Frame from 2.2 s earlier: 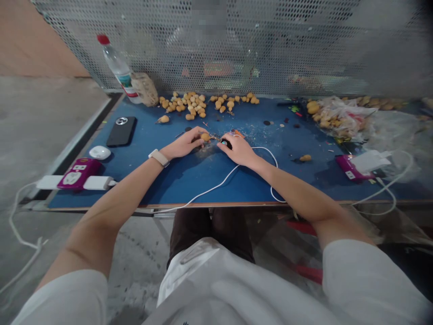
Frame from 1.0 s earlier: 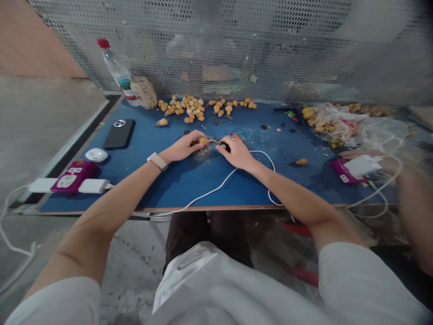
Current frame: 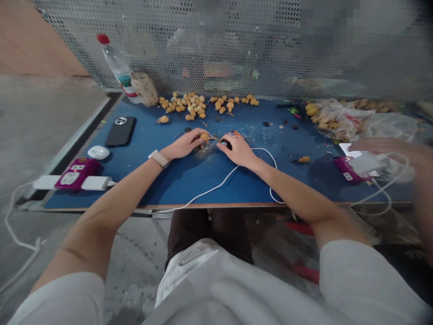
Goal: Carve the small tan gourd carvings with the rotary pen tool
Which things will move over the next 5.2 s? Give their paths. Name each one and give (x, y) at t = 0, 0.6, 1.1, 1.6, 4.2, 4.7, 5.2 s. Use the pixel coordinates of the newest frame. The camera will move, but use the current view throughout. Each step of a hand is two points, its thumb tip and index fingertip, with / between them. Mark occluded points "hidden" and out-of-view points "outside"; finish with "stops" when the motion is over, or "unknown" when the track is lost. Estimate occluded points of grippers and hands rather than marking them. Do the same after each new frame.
small tan gourd: (205, 137) (205, 138) (205, 138) (205, 138) (204, 151) stops

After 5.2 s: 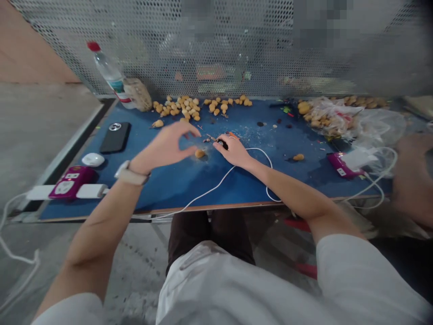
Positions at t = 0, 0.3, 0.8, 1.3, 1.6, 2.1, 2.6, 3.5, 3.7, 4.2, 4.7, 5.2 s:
small tan gourd: (200, 153) (201, 152) (195, 144) (194, 143) (199, 145) (195, 145) (197, 145) (193, 144) stops
corded rotary pen tool: (223, 144) (223, 143) (219, 141) (215, 142) (221, 140) (220, 142) (219, 145) (216, 138) (216, 141) (213, 144) stops
right hand: (211, 142)/(214, 146) (210, 140)/(214, 145) (210, 140)/(211, 143) (208, 141)/(209, 141) (209, 138)/(211, 142) (210, 138)/(213, 144) (210, 147)/(210, 146) (205, 136)/(206, 141) (205, 140)/(207, 145) stops

